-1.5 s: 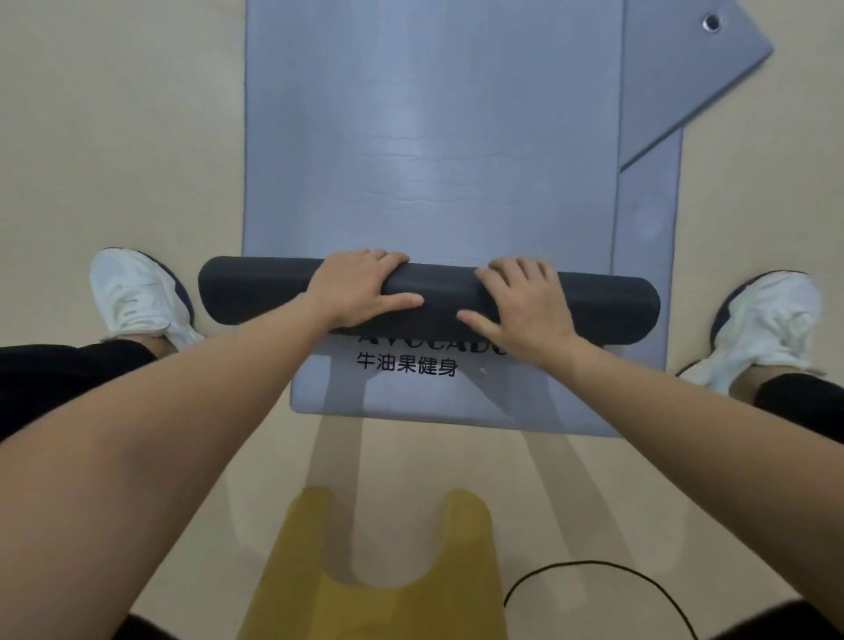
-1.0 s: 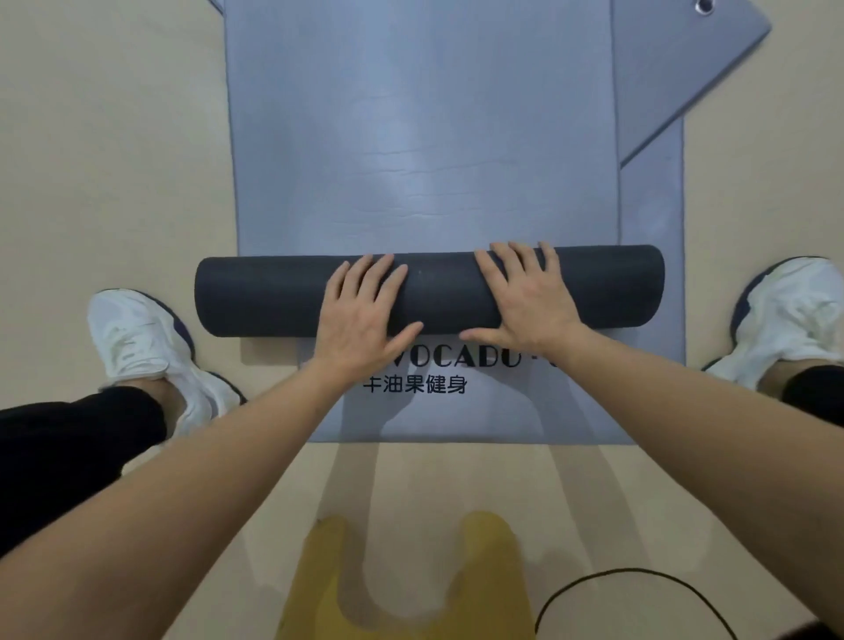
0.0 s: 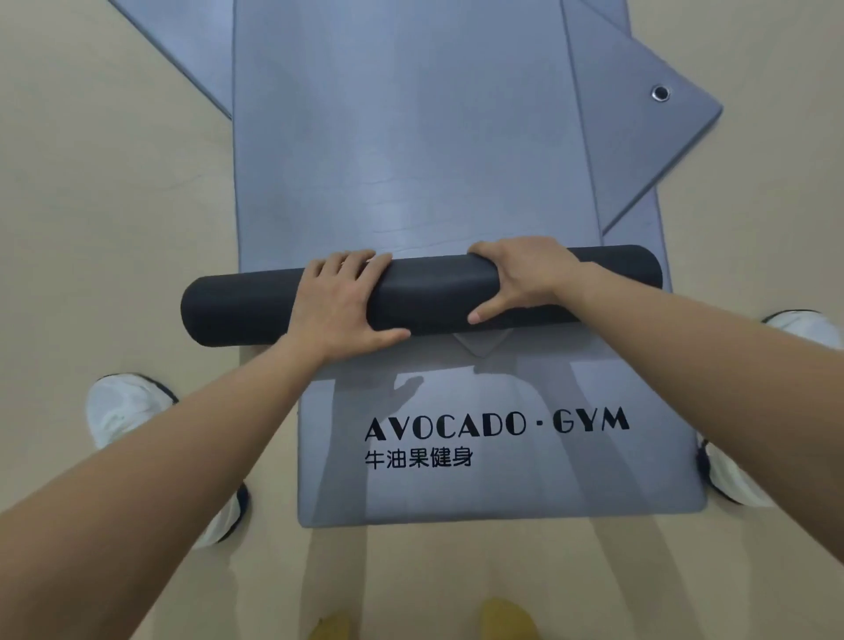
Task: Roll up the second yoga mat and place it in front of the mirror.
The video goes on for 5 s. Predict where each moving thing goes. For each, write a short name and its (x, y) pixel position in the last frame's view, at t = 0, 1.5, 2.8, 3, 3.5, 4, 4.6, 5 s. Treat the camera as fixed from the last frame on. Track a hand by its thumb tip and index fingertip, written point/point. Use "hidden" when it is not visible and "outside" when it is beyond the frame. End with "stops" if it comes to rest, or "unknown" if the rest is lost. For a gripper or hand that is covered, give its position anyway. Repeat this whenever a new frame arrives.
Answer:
blue-grey yoga mat with black underside: (422, 238) (456, 403) (454, 350) (456, 333) (455, 293) (448, 243) (450, 264) (440, 400)
left hand: (410, 331)/(382, 258) (449, 525)/(415, 446) (453, 395)/(427, 360) (438, 401)/(428, 354) (432, 362)/(412, 297) (443, 315)/(428, 260) (459, 362)/(426, 288) (464, 517)/(431, 439)
right hand: (466, 320)/(474, 261) (501, 519)/(494, 449) (490, 440)/(490, 381) (483, 385)/(484, 332) (505, 360)/(518, 310) (500, 334)/(520, 251) (504, 361)/(507, 288) (517, 502)/(504, 432)

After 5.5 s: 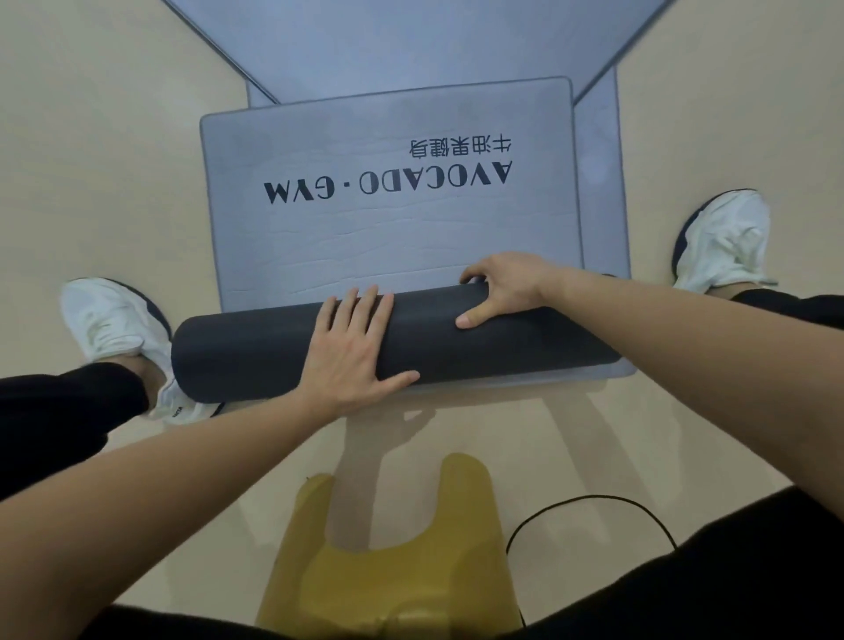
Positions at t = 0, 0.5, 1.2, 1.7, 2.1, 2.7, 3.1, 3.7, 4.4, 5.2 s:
blue-grey yoga mat with black underside: (401, 277) (396, 257) (397, 223) (399, 175) (403, 144) (413, 142) (403, 288) (397, 281) (394, 235) (323, 259)
left hand: (416, 366)/(383, 296) (405, 276)/(384, 250) (411, 286)/(383, 223) (401, 160)/(384, 131) (420, 216)/(400, 102) (406, 188)/(405, 100) (394, 325)/(403, 255) (434, 328)/(416, 233) (452, 236)/(419, 165) (499, 309)/(426, 161)
right hand: (455, 324)/(461, 284) (449, 343)/(453, 269) (438, 244)/(444, 186) (460, 237)/(476, 142) (454, 169)/(464, 89) (479, 196)/(485, 102) (477, 329)/(470, 252) (477, 287)/(489, 212) (550, 233)/(595, 158) (535, 267)/(561, 121)

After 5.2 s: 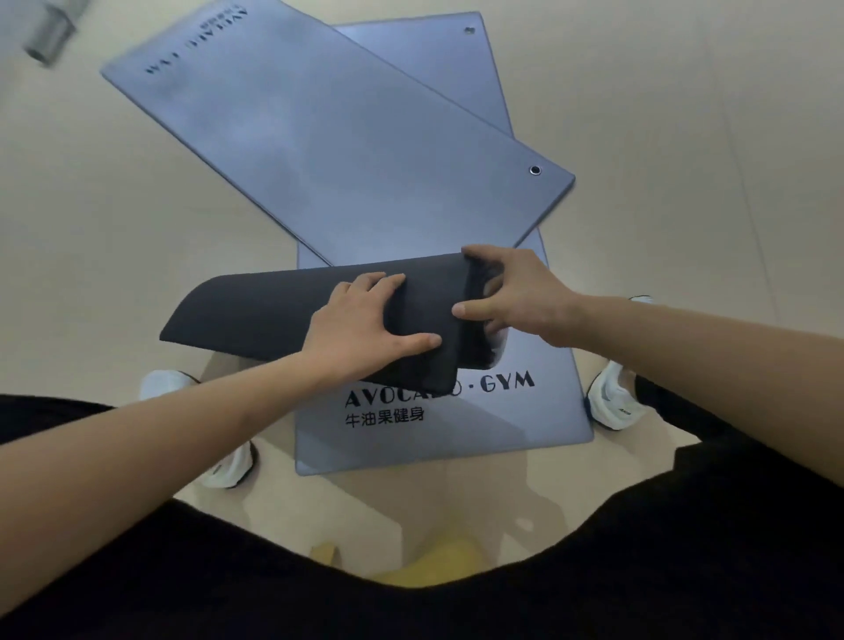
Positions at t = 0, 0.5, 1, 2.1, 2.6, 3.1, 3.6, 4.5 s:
blue-grey yoga mat with black underside: (350, 314) (323, 328) (325, 309) (321, 198) (266, 161) (37, 207) outside outside
left hand: (440, 334)/(403, 269) (421, 366)/(351, 283) (355, 317)/(329, 259) (259, 163)/(223, 76) (155, 46)/(132, 13) outside unknown
right hand: (458, 314)/(467, 250) (398, 298)/(401, 276) (397, 323)/(405, 277) (333, 197)/(335, 98) (246, 80)/(257, 12) outside unknown

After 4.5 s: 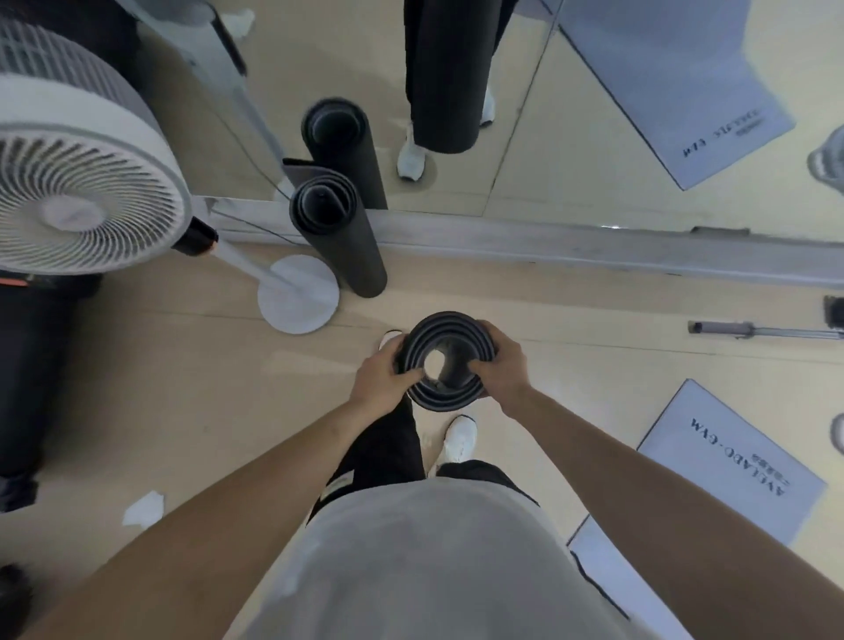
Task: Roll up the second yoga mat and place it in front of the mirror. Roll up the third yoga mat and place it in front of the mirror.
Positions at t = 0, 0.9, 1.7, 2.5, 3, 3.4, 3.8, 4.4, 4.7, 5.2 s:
blue-grey yoga mat with black underside: (444, 360) (417, 220) (399, 233) (399, 233) (399, 233) hidden hidden hidden hidden hidden
blue-grey yoga mat with black underside and metal eyelets: (699, 508) (699, 508) (699, 508) (699, 508) (699, 508) (699, 508) (699, 508) (699, 508) (699, 508) outside
left hand: (424, 374)/(414, 340) (396, 216)/(379, 197) (386, 247)/(377, 236) (487, 341)/(493, 340) outside outside outside outside outside outside
right hand: (477, 371)/(467, 329) (425, 224)/(438, 200) (436, 227)/(440, 229) (508, 402)/(515, 392) outside outside outside outside outside outside

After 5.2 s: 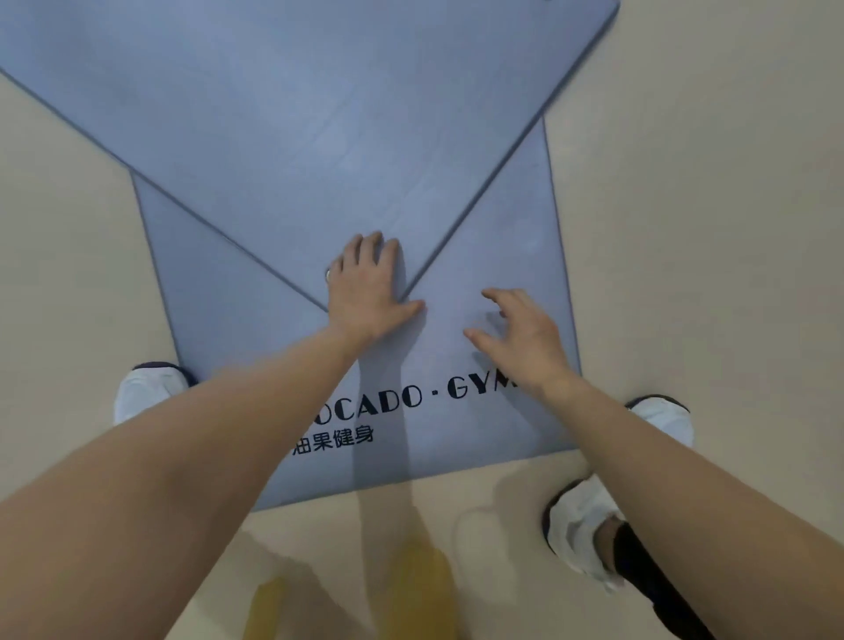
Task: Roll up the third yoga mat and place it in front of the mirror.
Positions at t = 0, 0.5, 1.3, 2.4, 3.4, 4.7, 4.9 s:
blue-grey yoga mat with black underside and metal eyelets: (316, 112) (202, 59) outside (170, 349) (302, 343) (305, 321) (297, 316)
left hand: (420, 305)/(388, 252) (374, 261)/(371, 263) outside (295, 508)/(280, 500) (303, 450)/(295, 431) (321, 406)/(305, 418) (324, 414)/(300, 380)
right hand: (467, 331)/(483, 296) (456, 319)/(479, 251) (303, 393)/(322, 364) (439, 475)/(476, 494) (407, 443)/(403, 365) (394, 410)/(392, 339) (378, 393)/(379, 326)

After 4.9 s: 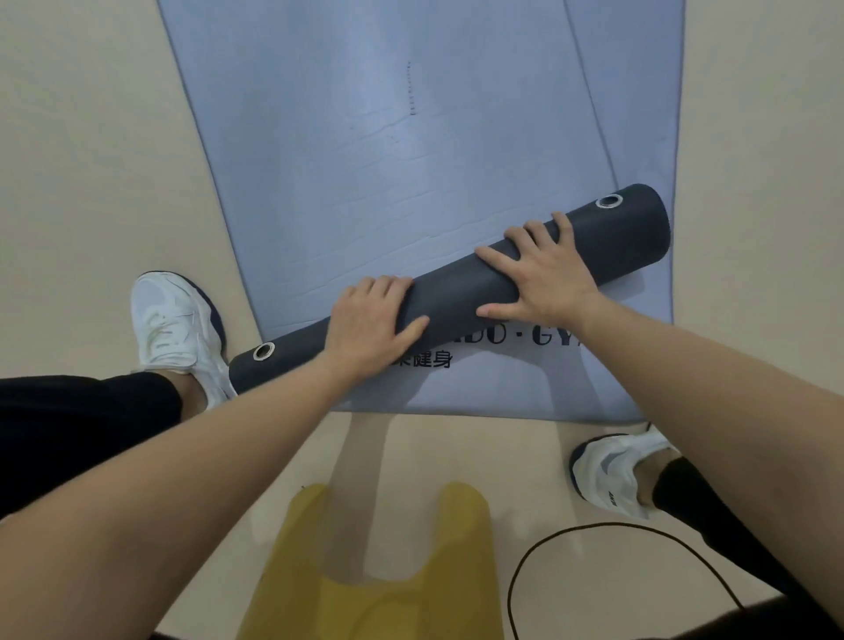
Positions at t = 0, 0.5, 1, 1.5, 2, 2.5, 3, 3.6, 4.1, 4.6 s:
blue-grey yoga mat with black underside and metal eyelets: (422, 218) (408, 178) (409, 145) (473, 249) (485, 248) (508, 216) (531, 191) (488, 235) (490, 198) (488, 159)
left hand: (426, 315)/(403, 283) (423, 302)/(405, 248) (425, 294)/(385, 223) (427, 355)/(419, 278) (427, 325)/(408, 274) (440, 329)/(436, 252) (457, 300)/(461, 230) (451, 354)/(432, 306) (456, 345)/(441, 251) (468, 281)/(455, 210)
right hand: (480, 309)/(488, 252) (490, 293)/(495, 217) (480, 261)/(515, 215) (490, 368)/(529, 356) (483, 366)/(522, 306) (497, 339)/(523, 279) (526, 304)/(563, 257) (513, 381)/(539, 298) (523, 301)/(540, 248) (508, 325)/(539, 234)

